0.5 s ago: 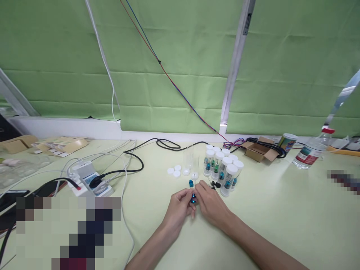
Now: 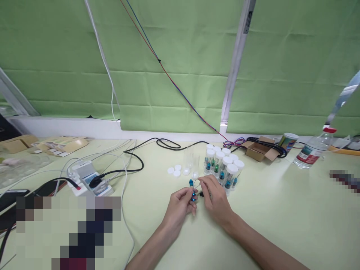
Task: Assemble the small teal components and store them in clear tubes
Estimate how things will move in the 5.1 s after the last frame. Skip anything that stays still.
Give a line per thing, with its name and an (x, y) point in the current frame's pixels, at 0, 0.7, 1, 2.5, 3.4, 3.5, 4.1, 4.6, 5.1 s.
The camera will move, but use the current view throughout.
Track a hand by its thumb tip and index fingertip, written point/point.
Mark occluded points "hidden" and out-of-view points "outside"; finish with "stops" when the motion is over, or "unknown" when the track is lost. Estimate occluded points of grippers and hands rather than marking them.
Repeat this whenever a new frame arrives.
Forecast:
small teal component with thin rod: (193, 197) (193, 197) (193, 197) (193, 197) (191, 196) (191, 196) (191, 191) (190, 187) (188, 186)
left hand: (196, 187)/(199, 193) (196, 188)/(199, 192) (197, 189)/(199, 192) (195, 187)/(197, 195) (193, 186)/(194, 195) (193, 187)/(194, 194) (195, 188)/(195, 185) (194, 188)/(193, 184) (194, 187)/(192, 184)
right hand: (204, 184)/(197, 181) (204, 185)/(196, 182) (203, 186)/(195, 183) (199, 193)/(191, 193) (198, 191)/(193, 190) (198, 191)/(193, 191) (202, 186)/(196, 186) (203, 186)/(198, 186) (202, 186)/(199, 188)

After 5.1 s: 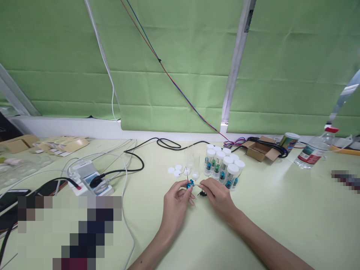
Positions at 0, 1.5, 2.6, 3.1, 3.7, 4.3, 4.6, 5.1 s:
right hand: (203, 186)/(199, 188) (203, 185)/(202, 192) (202, 183)/(200, 188) (201, 184)/(199, 185) (203, 181)/(203, 190) (203, 180)/(207, 193) (202, 181)/(202, 188) (203, 181)/(200, 181)

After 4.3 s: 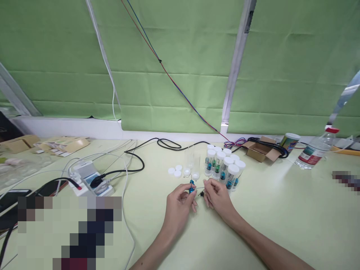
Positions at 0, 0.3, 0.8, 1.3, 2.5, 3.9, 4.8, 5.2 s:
right hand: (204, 180)/(208, 193) (203, 181)/(202, 188) (203, 182)/(200, 181) (203, 181)/(204, 190) (202, 184)/(200, 183) (205, 180)/(209, 192) (202, 183)/(201, 182) (202, 183)/(202, 185)

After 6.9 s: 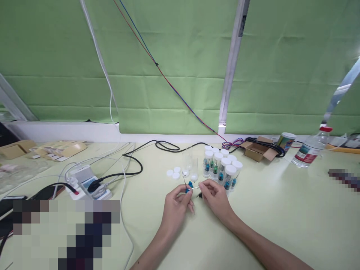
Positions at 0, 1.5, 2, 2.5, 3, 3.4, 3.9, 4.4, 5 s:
right hand: (200, 185)/(201, 192) (202, 183)/(206, 194) (203, 182)/(208, 195) (201, 184)/(199, 181) (201, 185)/(200, 186) (201, 184)/(203, 193) (201, 184)/(207, 196) (200, 185)/(200, 189) (201, 185)/(203, 192)

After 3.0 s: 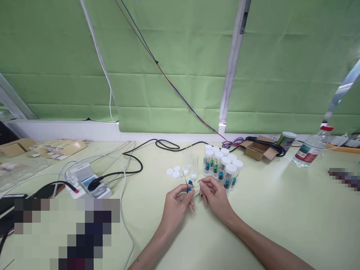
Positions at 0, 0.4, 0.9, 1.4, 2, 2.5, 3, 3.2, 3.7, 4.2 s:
right hand: (201, 183)/(200, 185) (201, 183)/(203, 192) (201, 183)/(207, 195) (200, 184)/(200, 188) (201, 183)/(202, 191) (202, 181)/(207, 193) (200, 183)/(198, 179) (200, 183)/(198, 181) (201, 183)/(200, 185) (201, 183)/(203, 190)

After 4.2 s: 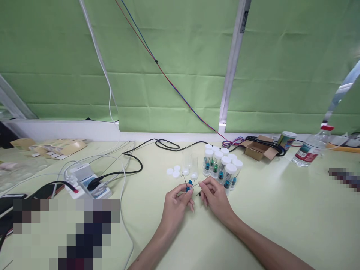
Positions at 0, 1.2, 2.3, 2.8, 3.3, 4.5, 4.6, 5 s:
small silver hex key: (196, 187) (195, 183) (199, 189) (199, 190) (199, 190) (194, 189) (193, 190) (193, 195)
right hand: (201, 183)/(203, 190) (199, 184)/(198, 184) (202, 181)/(207, 192) (202, 181)/(207, 192) (202, 181)/(207, 191) (197, 187)/(197, 195) (196, 189)/(195, 196) (194, 194)/(194, 202)

